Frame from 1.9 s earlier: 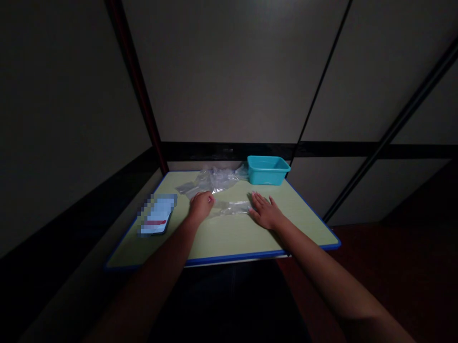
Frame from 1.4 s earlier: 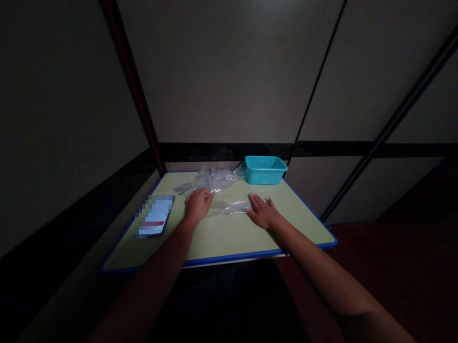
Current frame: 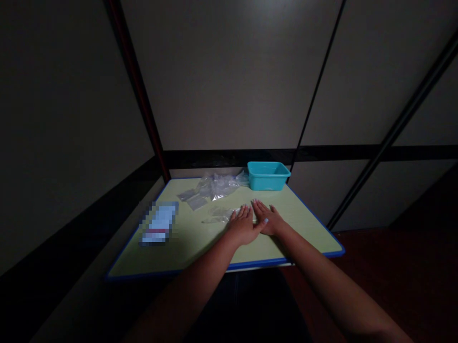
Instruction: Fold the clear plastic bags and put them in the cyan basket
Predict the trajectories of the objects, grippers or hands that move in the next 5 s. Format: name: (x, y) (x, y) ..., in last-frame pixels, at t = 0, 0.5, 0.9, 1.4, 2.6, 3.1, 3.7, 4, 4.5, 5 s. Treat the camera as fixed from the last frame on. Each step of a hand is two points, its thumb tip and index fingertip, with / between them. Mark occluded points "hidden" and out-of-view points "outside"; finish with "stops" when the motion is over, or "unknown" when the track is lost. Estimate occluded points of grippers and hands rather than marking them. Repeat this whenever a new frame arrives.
left hand: (264, 220)/(253, 207) (252, 218)/(247, 208) (218, 207)/(213, 209) (211, 222)/(209, 222) (201, 222)/(201, 222) (203, 222)/(203, 219) (205, 220)/(204, 221) (203, 221)/(203, 223) (219, 208)/(219, 199) (268, 217)/(254, 206)

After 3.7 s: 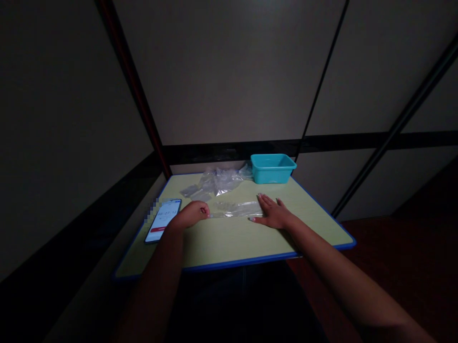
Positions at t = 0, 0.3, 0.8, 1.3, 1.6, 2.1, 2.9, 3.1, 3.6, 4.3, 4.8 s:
left hand: (210, 216)/(209, 217) (208, 217)/(208, 218) (225, 203)/(223, 194) (276, 211)/(260, 200) (266, 210)/(254, 201) (253, 212)/(243, 201) (233, 211)/(225, 200) (229, 210)/(221, 200) (239, 209)/(232, 197) (235, 210)/(232, 198) (229, 205)/(227, 194)

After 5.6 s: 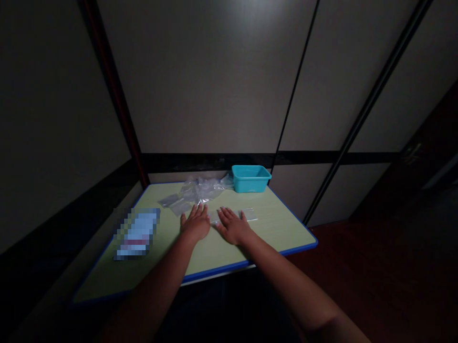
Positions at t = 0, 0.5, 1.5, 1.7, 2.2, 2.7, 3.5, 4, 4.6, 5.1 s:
left hand: (207, 216)/(206, 205) (208, 215)/(206, 205) (207, 216)/(206, 206) (206, 216)/(204, 206) (224, 222)/(227, 205) (226, 226)/(225, 213) (220, 214)/(217, 195) (220, 213)/(215, 194) (222, 215)/(217, 196) (219, 215)/(217, 197)
right hand: (216, 223)/(218, 210) (231, 215)/(233, 207) (223, 222)/(225, 209) (234, 216)/(241, 206) (233, 211)/(238, 196) (227, 220)/(228, 208) (233, 214)/(233, 192) (234, 212)/(237, 192) unknown

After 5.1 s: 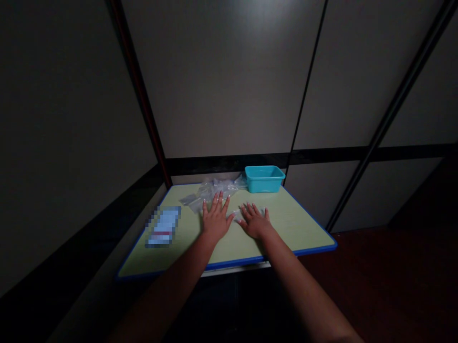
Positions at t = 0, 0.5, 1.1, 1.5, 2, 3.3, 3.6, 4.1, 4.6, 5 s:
left hand: (233, 213)/(230, 196) (232, 214)/(229, 197) (234, 212)/(231, 196) (233, 213)/(232, 197) (234, 214)/(234, 198) (243, 224)/(249, 210) (243, 224)/(250, 209) (243, 224)/(250, 208) (239, 221)/(248, 209) (238, 221)/(243, 208)

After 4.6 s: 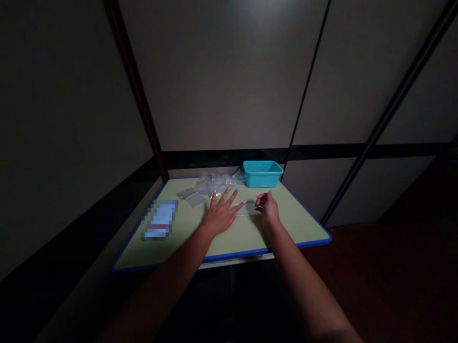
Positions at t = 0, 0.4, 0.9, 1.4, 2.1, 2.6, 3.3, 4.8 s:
left hand: (236, 215)/(245, 203) (236, 215)/(241, 203) (228, 212)/(230, 201) stops
right hand: (270, 188)/(259, 198) (258, 192)/(254, 198) (231, 214)/(230, 201) (240, 210)/(242, 202) (252, 205)/(257, 199) (233, 214)/(233, 202) (248, 215)/(256, 204) (260, 201)/(260, 197)

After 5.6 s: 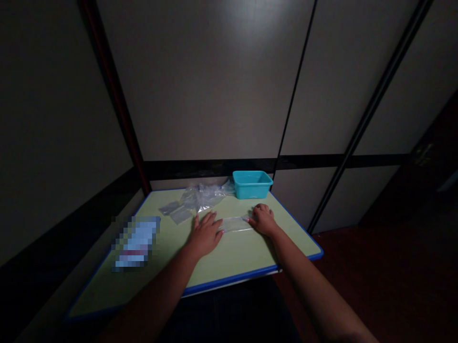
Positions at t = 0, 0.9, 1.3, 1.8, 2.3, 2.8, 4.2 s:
right hand: (247, 219)/(252, 216) (248, 222)/(251, 221) (247, 217)/(250, 207) (250, 219)/(253, 214) (248, 220)/(249, 211) (253, 221)/(251, 217) (254, 220)/(252, 220)

